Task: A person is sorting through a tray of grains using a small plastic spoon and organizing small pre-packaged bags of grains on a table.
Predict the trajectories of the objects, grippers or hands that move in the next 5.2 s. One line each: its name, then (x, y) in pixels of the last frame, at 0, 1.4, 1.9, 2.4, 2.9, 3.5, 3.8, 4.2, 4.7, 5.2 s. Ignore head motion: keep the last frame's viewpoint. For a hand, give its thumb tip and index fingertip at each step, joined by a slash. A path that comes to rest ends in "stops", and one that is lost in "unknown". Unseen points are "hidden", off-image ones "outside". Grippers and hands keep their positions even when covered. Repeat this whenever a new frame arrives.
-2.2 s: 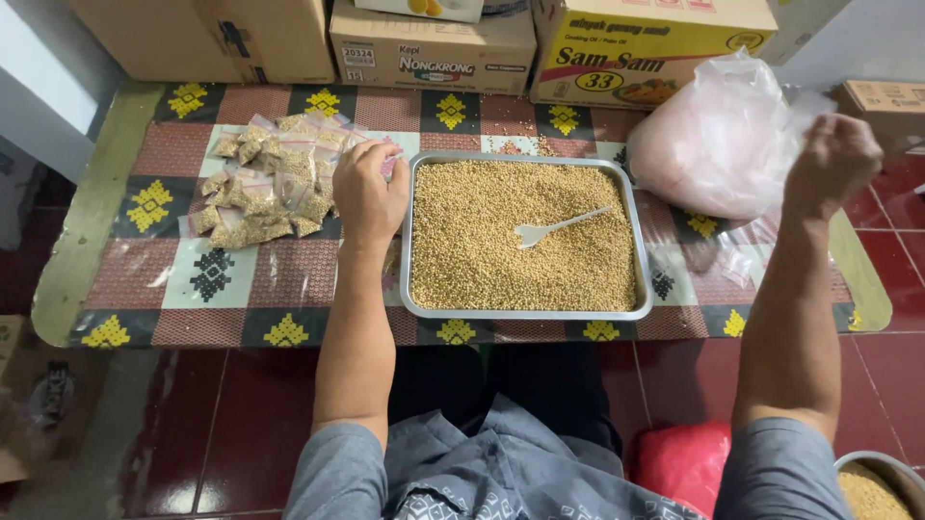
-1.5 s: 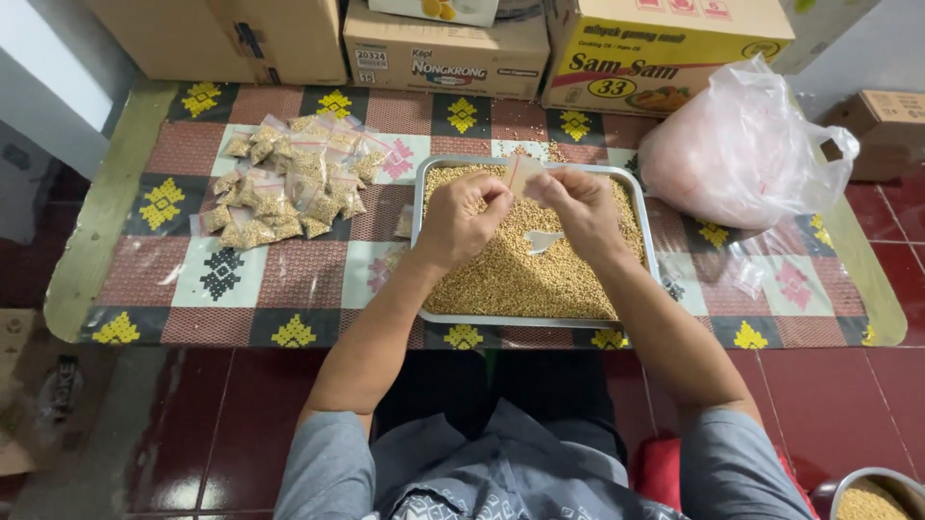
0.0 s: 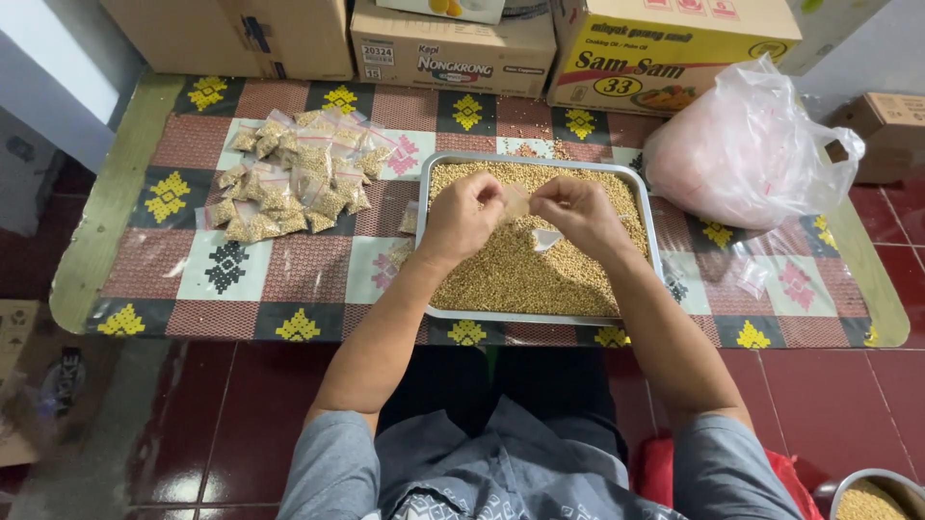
white plastic spoon: (551, 237) (551, 237) (551, 237) (551, 237) (579, 220) (573, 213) (559, 204) (556, 185) (555, 230) (565, 188)
left hand: (506, 207)/(504, 210) (515, 202)/(513, 216) (541, 227)/(519, 186) (528, 217)/(518, 189) (522, 216)/(511, 188) (525, 235)/(519, 209) (534, 235)/(520, 215) (527, 226)/(517, 204) (526, 220)/(517, 203) (537, 227)/(521, 208)
right hand: (534, 207)/(530, 203) (534, 213)/(524, 216) (533, 211)/(509, 215) (572, 215)/(570, 203) (601, 221)/(601, 224) (585, 217)/(578, 203) (580, 202)/(576, 197) (589, 185)/(589, 187) (571, 230)/(568, 225) (587, 193)/(582, 186)

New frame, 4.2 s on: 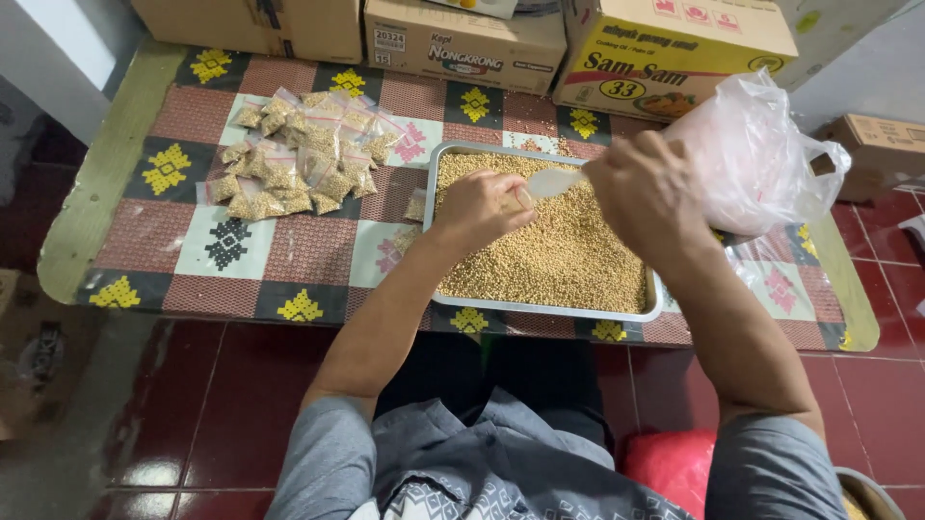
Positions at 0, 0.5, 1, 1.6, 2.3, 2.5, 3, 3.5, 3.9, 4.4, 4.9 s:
white plastic spoon: (567, 179) (558, 226) (572, 184) (550, 223) (550, 231) stops
small clear zip bag: (515, 201) (516, 199) (518, 202) (517, 191) (529, 206) (530, 212) (533, 216) (359, 157) (348, 191) stops
small clear zip bag: hidden hidden hidden hidden hidden hidden hidden hidden hidden (796, 134) (549, 165)
left hand: (535, 219)/(524, 197) (534, 213)/(525, 196) (544, 220)/(528, 201) (538, 198)/(530, 189) (522, 186)/(526, 189) (533, 197)/(535, 198) (528, 196)/(528, 199) (363, 136)/(368, 138) (406, 148)/(408, 146) (446, 146)/(452, 141) (561, 189)/(546, 174)
right hand: (598, 182)/(598, 184) (574, 226)/(571, 222) (595, 189)/(590, 183) (562, 225)/(565, 214) (540, 194)/(535, 188) (535, 201)/(533, 198) (538, 199)/(536, 200) (745, 148)/(736, 140) (760, 190)/(748, 193) (819, 131)/(830, 122) (565, 155)/(565, 142)

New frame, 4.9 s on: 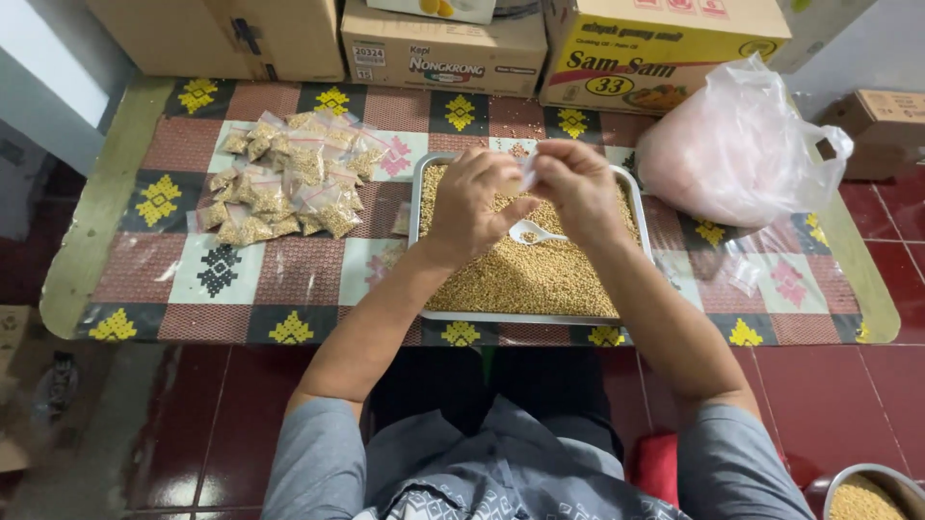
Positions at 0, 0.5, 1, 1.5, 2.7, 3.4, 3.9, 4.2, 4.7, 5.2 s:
white plastic spoon: (545, 235) (545, 235) (545, 235) (545, 235) (545, 235) (545, 235) (578, 212) (660, 212) (601, 243) (572, 206)
small clear zip bag: (525, 172) (484, 194) (488, 200) (495, 195) (492, 199) (489, 194) (493, 199) (498, 203) (501, 215) (505, 218)
left hand: (536, 196)/(521, 181) (486, 174)/(475, 186) (498, 181)/(489, 197) (491, 184)/(490, 215) (521, 214)/(498, 180) (504, 207)/(494, 180) (510, 212)/(500, 188) (516, 218)/(506, 186) (520, 228)/(510, 206) (520, 235)/(512, 209)
right hand: (542, 160)/(541, 147) (509, 182)/(507, 173) (506, 183)/(505, 192) (514, 196)/(501, 199) (515, 196)/(495, 198) (564, 233)/(562, 227) (601, 220)/(599, 214) (681, 212)/(683, 222) (609, 247)/(602, 235) (589, 212)/(582, 200)

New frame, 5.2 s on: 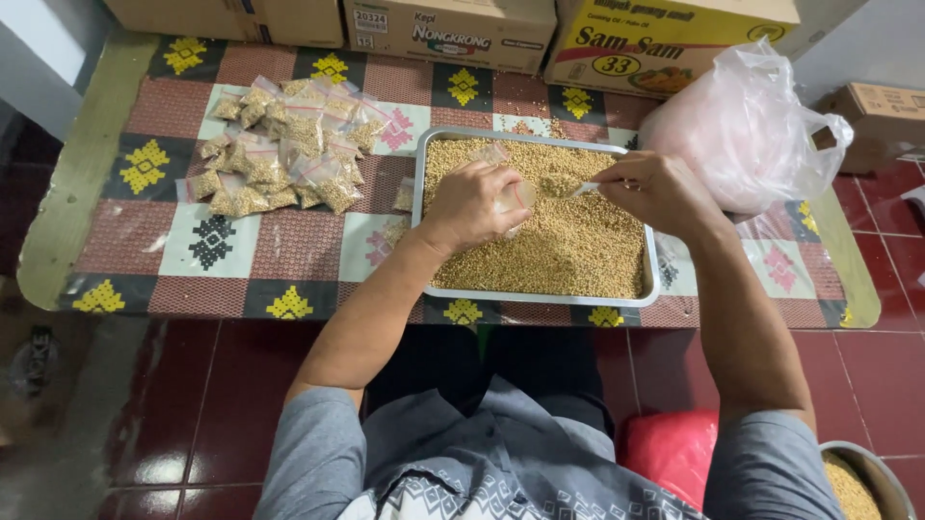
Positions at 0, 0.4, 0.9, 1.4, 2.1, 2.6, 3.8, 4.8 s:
white plastic spoon: (581, 188) (551, 177) (575, 215) (562, 177) (558, 218) stops
small clear zip bag: (512, 198) (511, 190) (509, 186) (510, 192) (507, 175) (513, 179) (391, 151) (345, 170)
small clear zip bag: (510, 231) (510, 231) (510, 231) (510, 231) (510, 231) (510, 231) (501, 215) (521, 187)
left hand: (527, 216)/(519, 189) (528, 210)/(515, 187) (526, 203)/(518, 178) (532, 211)/(518, 187) (529, 193)/(517, 172) (511, 174)/(512, 170) (386, 129)/(391, 136) (514, 186)/(508, 216)
right hand: (598, 194)/(592, 182) (583, 181)/(586, 183) (592, 217)/(589, 208) (594, 181)/(588, 173) (567, 200)/(560, 190) (533, 176)/(526, 173) (532, 219)/(514, 210) (547, 187)/(533, 178)

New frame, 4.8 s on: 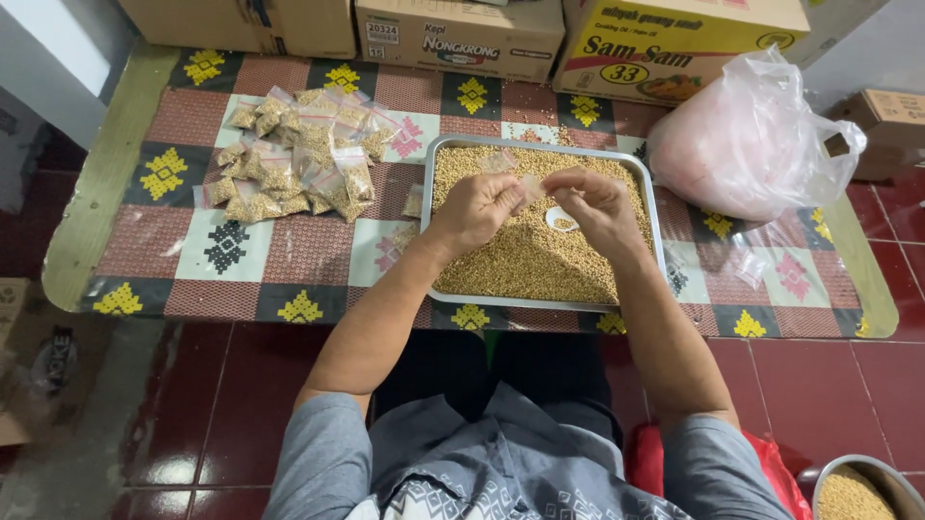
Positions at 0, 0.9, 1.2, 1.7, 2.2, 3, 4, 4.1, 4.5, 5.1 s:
white plastic spoon: (568, 221) (568, 221) (568, 221) (586, 214) (567, 224) (569, 186) (567, 229) stops
left hand: (522, 191)/(516, 221) (535, 203)/(525, 175) (530, 204)/(524, 177) (531, 204)/(527, 184) (529, 216)/(525, 192) (535, 212)/(526, 193) (538, 196)/(519, 182) (533, 192)/(521, 181) (524, 191)/(524, 195) (525, 195)/(529, 193)
right hand: (555, 192)/(541, 183) (539, 198)/(524, 191) (581, 202)/(577, 189) (608, 221)/(605, 215) (584, 227)/(577, 218) (604, 182)/(603, 179) (528, 192)/(532, 182) (535, 180)/(534, 180) (536, 189)/(534, 191) (531, 191)/(531, 198)

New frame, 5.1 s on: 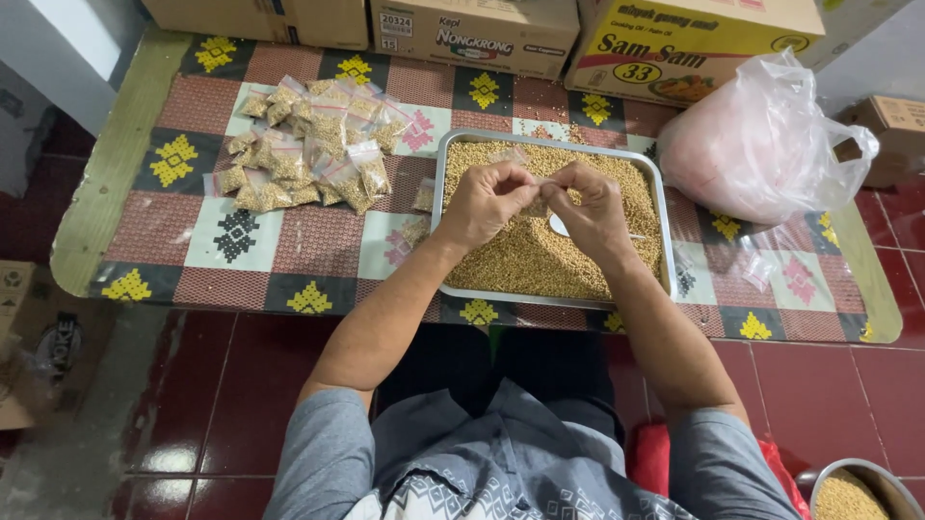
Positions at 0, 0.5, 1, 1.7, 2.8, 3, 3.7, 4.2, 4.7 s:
white plastic spoon: (564, 227) (564, 227) (564, 227) (564, 227) (564, 227) (564, 227) (610, 201) (591, 196) (598, 176)
small clear zip bag: (536, 198) (382, 183) (328, 203) stops
small clear zip bag: (509, 157) (509, 157) (517, 155) (569, 171) (556, 166) (546, 170) (541, 173) (539, 176) (544, 181)
left hand: (537, 192)/(541, 190) (429, 157)/(431, 166) (518, 161)/(503, 160) (557, 182)/(563, 183) (567, 181)/(553, 160) (558, 182)/(551, 161) (557, 184)/(548, 168) (555, 186)/(550, 179) (567, 195)/(553, 185)
right hand: (543, 189)/(542, 195) (565, 167)/(557, 158) (580, 162)/(578, 155) (565, 176)/(562, 181) (568, 176)/(551, 169) (586, 182)/(580, 169) (623, 211)/(625, 203) (607, 202)/(600, 193) (626, 175)/(619, 172)

